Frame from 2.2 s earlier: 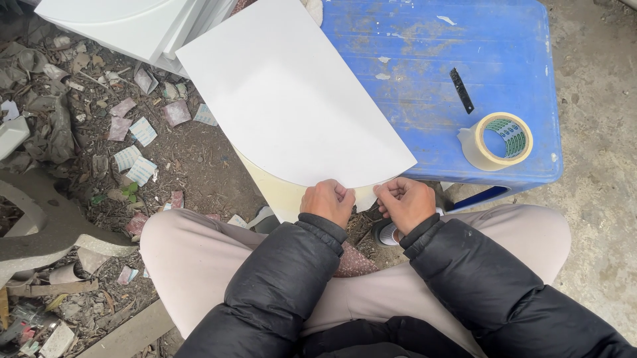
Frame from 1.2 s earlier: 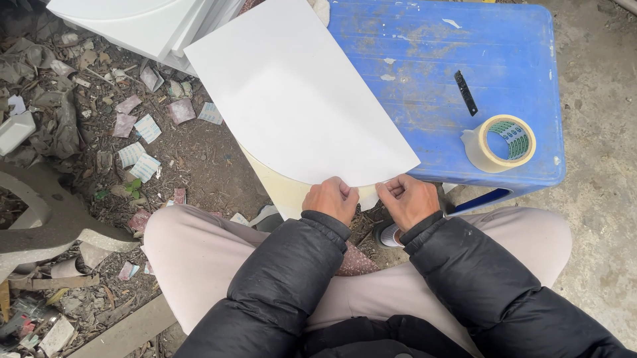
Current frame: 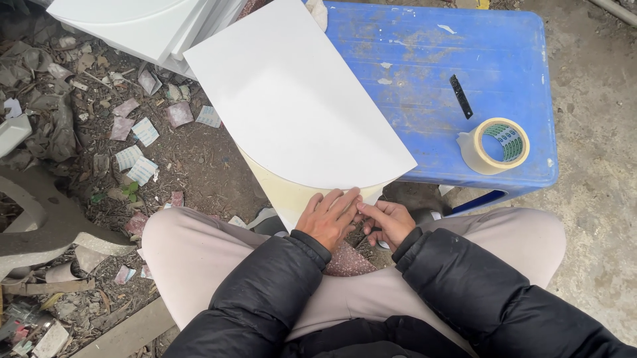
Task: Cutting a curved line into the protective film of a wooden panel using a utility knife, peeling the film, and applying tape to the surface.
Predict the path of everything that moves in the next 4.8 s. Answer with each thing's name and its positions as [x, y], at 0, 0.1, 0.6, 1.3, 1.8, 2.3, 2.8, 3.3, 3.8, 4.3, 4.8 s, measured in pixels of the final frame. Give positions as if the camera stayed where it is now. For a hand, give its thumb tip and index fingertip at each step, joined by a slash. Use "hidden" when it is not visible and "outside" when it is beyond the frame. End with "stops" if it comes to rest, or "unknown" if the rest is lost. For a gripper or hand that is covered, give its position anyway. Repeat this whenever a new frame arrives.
small scrap of masking tape: hidden hidden [374, 207] [380, 211] [392, 200] [400, 195] [385, 201] [385, 192] [380, 190] stops
left hand: [354, 225]/[358, 201] [351, 217]/[356, 202] [347, 212]/[358, 200] [343, 221]/[355, 198] [359, 213]/[375, 190] [330, 238]/[344, 214] [391, 221]/[374, 206] [374, 190]/[375, 193] [378, 197]/[377, 198] stops
right hand: [358, 204]/[358, 217] [355, 204]/[358, 217] [371, 213]/[370, 219] [370, 212]/[371, 210] [383, 205]/[384, 201] [391, 197]/[391, 194] [387, 198]/[386, 195] [384, 198]/[388, 191] [385, 190]/[384, 193] stops

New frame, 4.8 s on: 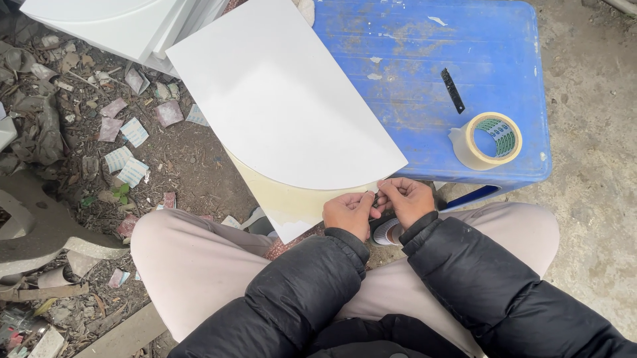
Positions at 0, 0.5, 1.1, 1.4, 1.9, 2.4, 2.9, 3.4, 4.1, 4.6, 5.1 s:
left hand: [371, 196]/[372, 200] [372, 196]/[372, 200] [371, 194]/[372, 198] [371, 195]/[370, 199] [381, 210]/[381, 190] [378, 210]/[378, 190] [373, 206]/[374, 186] [368, 207]/[370, 189] [370, 193]/[364, 193] [344, 205]/[347, 200] [302, 232]/[298, 226]
right hand: [381, 184]/[380, 187] [381, 186]/[381, 188] [382, 185]/[382, 188] [381, 183]/[384, 188] [381, 182]/[385, 187] [377, 183]/[384, 189] [386, 184]/[392, 182] [388, 190]/[382, 182] [389, 184]/[384, 181] [393, 175]/[397, 173] [367, 188]/[366, 203]

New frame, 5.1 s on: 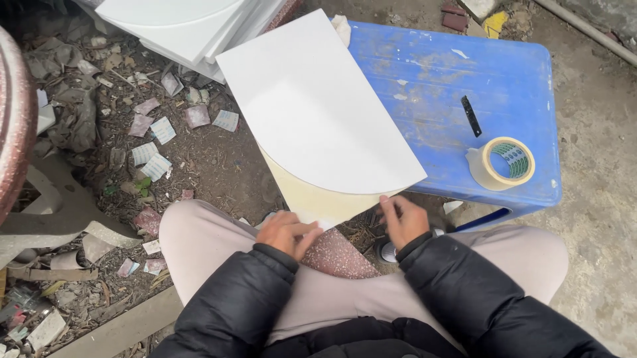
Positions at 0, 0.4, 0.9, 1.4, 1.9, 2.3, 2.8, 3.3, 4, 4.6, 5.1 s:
white wooden panel with curved groove: [320, 120] [315, 121] [316, 121] [317, 122] [369, 99] [384, 78] [341, 92] [334, 110] [328, 111] stops
roll of beige masking tape: [503, 163] [503, 163] [503, 163] [503, 163] [503, 163] [503, 163] [503, 163] [503, 163] [499, 162] [398, 222] [466, 214]
left hand: [319, 232]/[315, 227] [300, 200]/[297, 202] [301, 198]/[298, 203] [283, 166]/[287, 173] [312, 121]/[322, 131] [331, 106]/[337, 111] [316, 124]/[316, 127] [309, 151]/[312, 156] [306, 165]/[310, 175] [377, 217]/[371, 209] [346, 200]/[338, 204]
right hand: [384, 197]/[381, 211] [355, 212]/[349, 226] [343, 216]/[336, 229] [340, 209]/[337, 205] [431, 155]/[430, 133] [477, 118]/[461, 101] [437, 118]/[421, 103] [415, 153]/[404, 140] [480, 185]/[496, 168] [393, 229]/[393, 225] [439, 207]/[456, 212]

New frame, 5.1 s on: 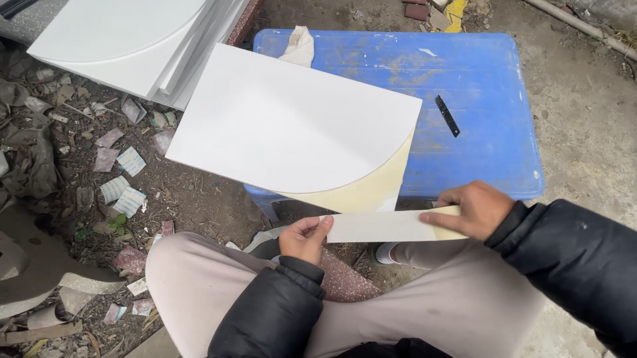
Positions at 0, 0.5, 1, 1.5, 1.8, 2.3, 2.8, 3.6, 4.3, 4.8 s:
roll of beige masking tape: [454, 221] [433, 204] [434, 208] [449, 217] [446, 223] [445, 231] [440, 234] [424, 238] [483, 214] [491, 151]
left hand: [331, 219]/[323, 223] [327, 216]/[327, 221] [332, 211]/[330, 217] [344, 193]/[340, 198] [345, 198]/[340, 198] [350, 198]/[344, 196] [350, 204]/[346, 195] [403, 228]/[415, 211] [399, 235]/[405, 219] [377, 211]/[377, 198]
right hand: [425, 218]/[443, 219] [407, 192]/[435, 206] [410, 191]/[441, 208] [428, 198]/[453, 219] [429, 203]/[453, 224] [430, 211]/[453, 232] [422, 215]/[444, 235] [411, 212]/[416, 226] [465, 198]/[475, 209] [443, 203]/[440, 200]

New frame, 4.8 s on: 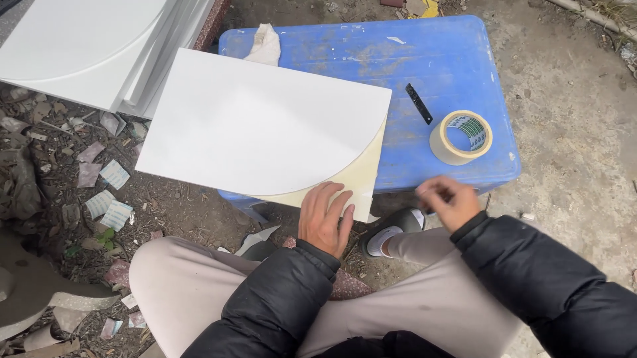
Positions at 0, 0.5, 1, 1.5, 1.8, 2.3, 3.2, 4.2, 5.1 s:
torn piece of masking tape: hidden [374, 211] [382, 218] [393, 218] [413, 209] [402, 213] [372, 193] [368, 196] hidden
left hand: [350, 206]/[350, 194] [367, 218]/[369, 201] [372, 220]/[370, 200] [374, 228]/[373, 206] [371, 222]/[364, 206] [386, 249]/[375, 237] [366, 208]/[365, 213] [352, 189]/[345, 197] [349, 216]/[359, 201]
right hand: [420, 192]/[418, 190] [370, 209]/[362, 207] [367, 221]/[370, 214] [391, 221]/[388, 216] [409, 211]/[402, 206] [395, 213]/[392, 206] [374, 186]/[381, 180] [374, 189]/[378, 192] [374, 187]/[367, 192]

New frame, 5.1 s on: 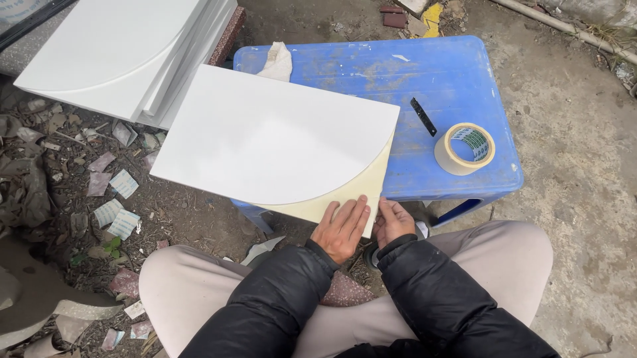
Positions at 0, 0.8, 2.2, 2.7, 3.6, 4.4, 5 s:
white wooden panel with curved groove: [282, 146] [274, 150] [273, 157] [268, 153] stops
roll of beige masking tape: [465, 149] [465, 149] [465, 149] [465, 149] [382, 171] [374, 208] [378, 222]
left hand: [360, 222]/[370, 208] [340, 227]/[353, 210] [301, 241]/[305, 212] [254, 210]/[225, 206] [364, 179]/[356, 167] [350, 208]/[330, 189] [339, 223]/[348, 227]
right hand: [381, 196]/[375, 201] [361, 210]/[354, 210] [351, 203]/[346, 204] [408, 190]/[415, 195] [378, 206]/[380, 186] [362, 215]/[364, 208] [378, 206]/[374, 211]

